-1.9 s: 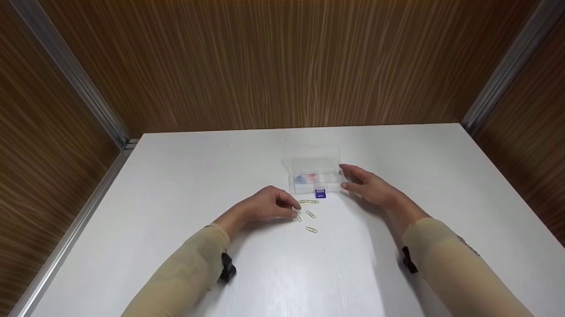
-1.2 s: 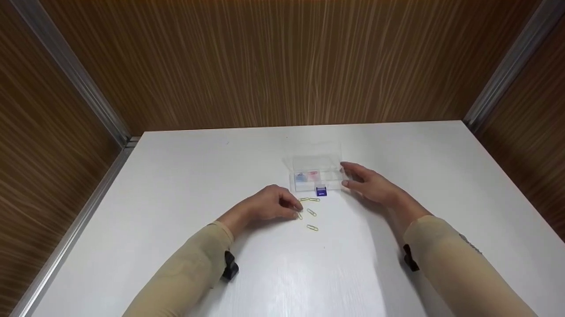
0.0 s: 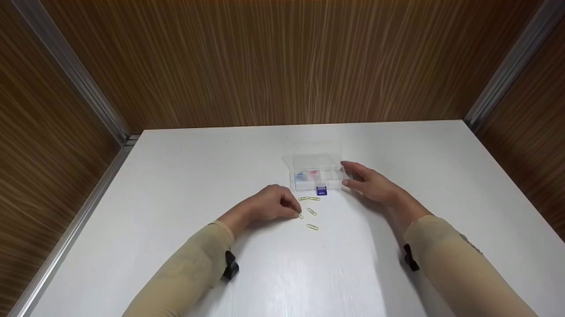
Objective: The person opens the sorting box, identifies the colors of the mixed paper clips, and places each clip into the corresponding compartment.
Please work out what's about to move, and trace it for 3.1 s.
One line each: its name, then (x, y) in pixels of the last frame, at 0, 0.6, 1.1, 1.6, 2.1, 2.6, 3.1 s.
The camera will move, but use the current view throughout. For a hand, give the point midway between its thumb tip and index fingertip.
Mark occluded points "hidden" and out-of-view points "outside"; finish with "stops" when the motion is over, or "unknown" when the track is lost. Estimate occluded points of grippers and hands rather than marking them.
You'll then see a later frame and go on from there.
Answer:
yellow paper clip: (300, 215) (300, 215) (300, 215) (301, 215) (301, 215) (300, 212) (300, 202)
left hand: (303, 212) (303, 213) (302, 213) (302, 213) (301, 213) (302, 210) (302, 200)

